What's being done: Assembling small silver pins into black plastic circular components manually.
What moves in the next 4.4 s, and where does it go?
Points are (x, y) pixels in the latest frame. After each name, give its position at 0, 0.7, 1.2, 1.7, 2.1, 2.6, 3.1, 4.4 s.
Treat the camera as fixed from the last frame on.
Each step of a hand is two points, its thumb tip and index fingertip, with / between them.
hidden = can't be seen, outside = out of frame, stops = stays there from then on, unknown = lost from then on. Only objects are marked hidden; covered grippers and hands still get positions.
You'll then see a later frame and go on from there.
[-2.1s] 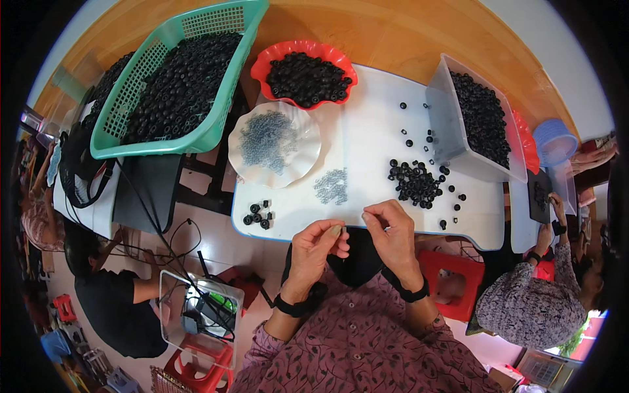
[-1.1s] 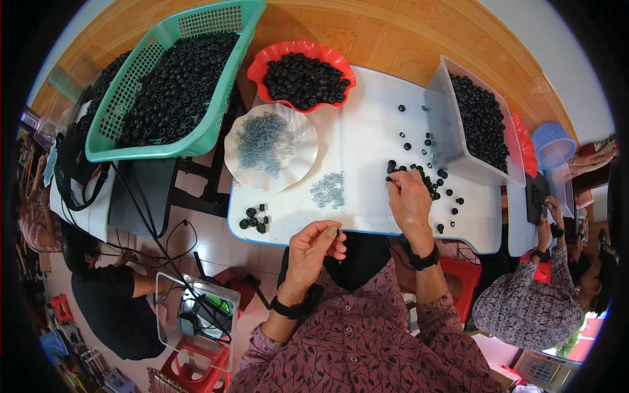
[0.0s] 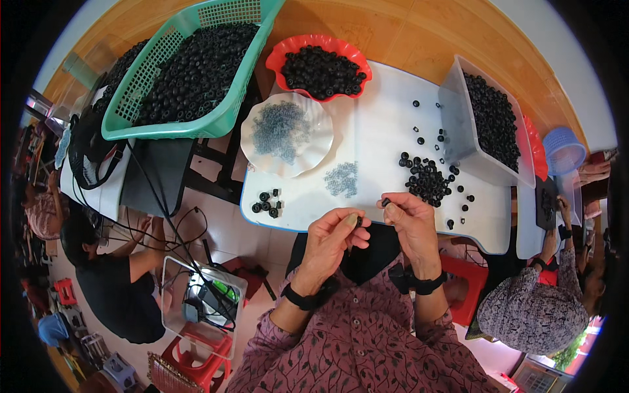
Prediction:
black plastic round housing: (359, 221) (367, 223) (366, 223) (366, 221) (362, 220) (363, 224) (363, 226) (380, 247)
small black plastic insert: (385, 202) (373, 219) (370, 222) (376, 217) (377, 219) (373, 222) (372, 225) (388, 247)
left hand: (352, 217)/(362, 212) (359, 221)/(368, 215) (360, 223)/(368, 220) (359, 220)/(367, 215) (350, 218)/(362, 208) (351, 225)/(361, 212) (353, 229)/(361, 214) (371, 251)/(376, 235)
right hand: (389, 206)/(384, 196) (373, 226)/(376, 218) (370, 228)/(372, 217) (377, 223)/(377, 216) (378, 224)/(378, 217) (376, 228)/(376, 219) (374, 230)/(374, 221) (390, 249)/(393, 244)

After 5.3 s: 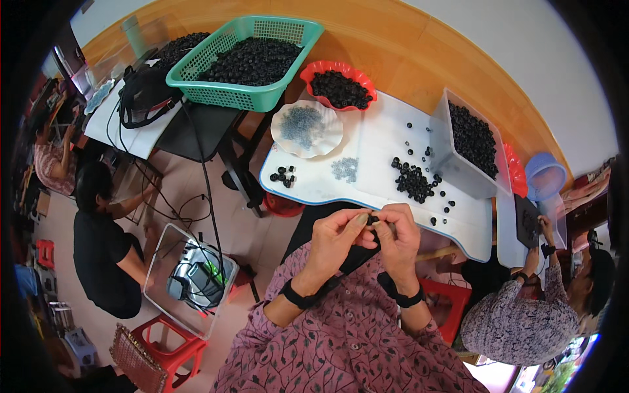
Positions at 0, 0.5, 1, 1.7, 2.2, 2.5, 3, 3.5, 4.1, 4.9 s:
black plastic round housing: (371, 219) (370, 220) (370, 221) (366, 232) (355, 224) (357, 224) (362, 226) (367, 227) (375, 228) (382, 230)
small black plastic insert: (375, 219) hidden hidden hidden (356, 225) hidden hidden hidden (378, 230) hidden
left hand: (364, 218)/(370, 211) (364, 218)/(367, 214) (364, 222)/(370, 213) (360, 240)/(368, 224) (347, 227)/(362, 218) (343, 223)/(357, 212) (357, 227)/(366, 220) (357, 224)/(367, 215) (364, 226)/(372, 217) (373, 229)/(381, 221)
right hand: (378, 221)/(380, 216) (373, 223)/(371, 217) (352, 223)/(361, 207) (343, 242)/(362, 213) (342, 243)/(369, 203) (364, 231)/(361, 214) (370, 230)/(365, 222) (373, 228)/(373, 219) (379, 232)/(380, 225) (383, 235)/(385, 225)

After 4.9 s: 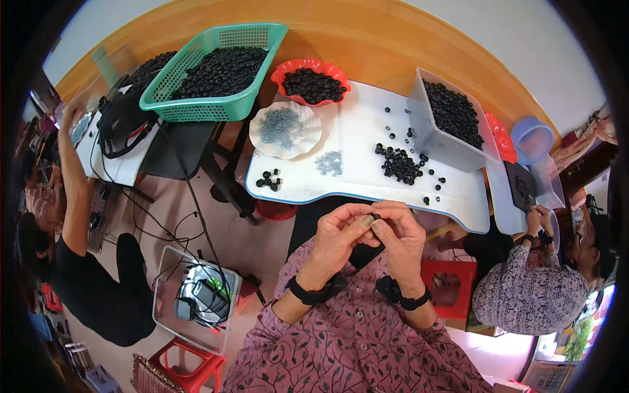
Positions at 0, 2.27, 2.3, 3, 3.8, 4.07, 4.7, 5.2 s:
black plastic round housing: (375, 217) (369, 187) stops
left hand: (366, 218)/(374, 209) (361, 186)/(370, 179) (360, 187)/(370, 179) (361, 187)/(367, 178) (361, 188)/(366, 182) stops
right hand: (377, 222)/(378, 212) (379, 193)/(382, 185) (379, 193)/(381, 185) (374, 192)/(377, 183) stops

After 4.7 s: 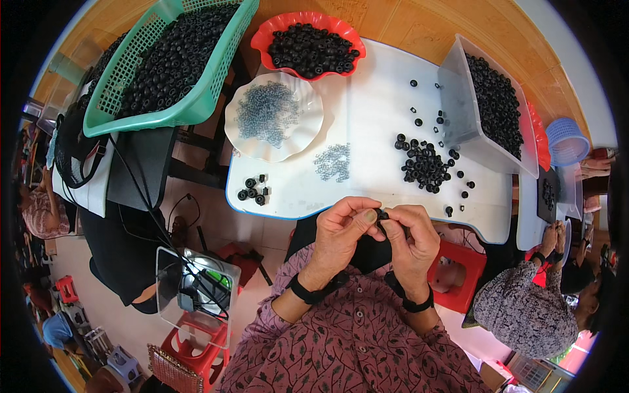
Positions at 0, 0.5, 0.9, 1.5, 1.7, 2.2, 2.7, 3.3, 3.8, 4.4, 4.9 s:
black plastic round housing: (379, 213) (378, 214) (377, 212) (373, 212) (373, 212) (374, 217) (368, 215) (368, 218) (370, 219) (367, 217) (374, 217)
small black plastic insert: (385, 215) (385, 215) (382, 216) hidden hidden hidden hidden (372, 216) (372, 219) hidden hidden
left hand: (371, 213)/(376, 202) (368, 211)/(375, 201) (368, 213)/(374, 201) (375, 219)/(376, 203) (373, 219)/(376, 204) (366, 215)/(379, 206) (361, 219)/(374, 206) (357, 223)/(367, 204) (359, 225)/(373, 205) (360, 220)/(367, 202) (363, 214)/(370, 207)
right hand: (387, 221)/(390, 211) (386, 220)/(392, 213) (380, 221)/(389, 212) (380, 225)/(386, 216) (380, 226)/(386, 216) (357, 229)/(376, 198) (353, 222)/(366, 196) (356, 235)/(379, 195) (361, 237)/(383, 197) (371, 231)/(380, 205) (380, 220)/(382, 213)

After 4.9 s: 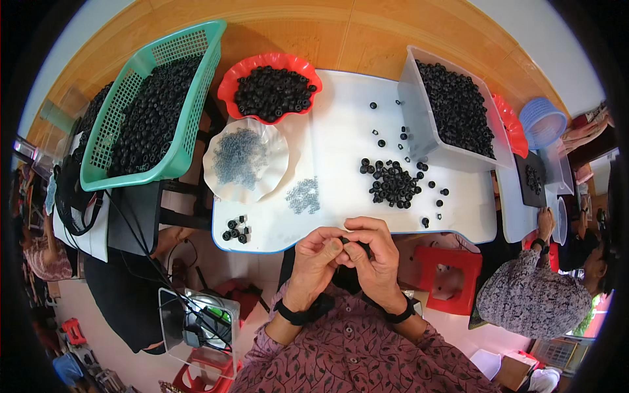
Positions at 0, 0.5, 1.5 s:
black plastic round housing: (344, 241) (343, 235) (339, 228)
small black plastic insert: hidden (373, 195) (361, 180)
left hand: (334, 239)/(341, 232) (336, 232)/(346, 225) (331, 226)/(341, 220)
right hand: (350, 243)/(350, 236) (377, 199)/(381, 194) (378, 136)/(381, 134)

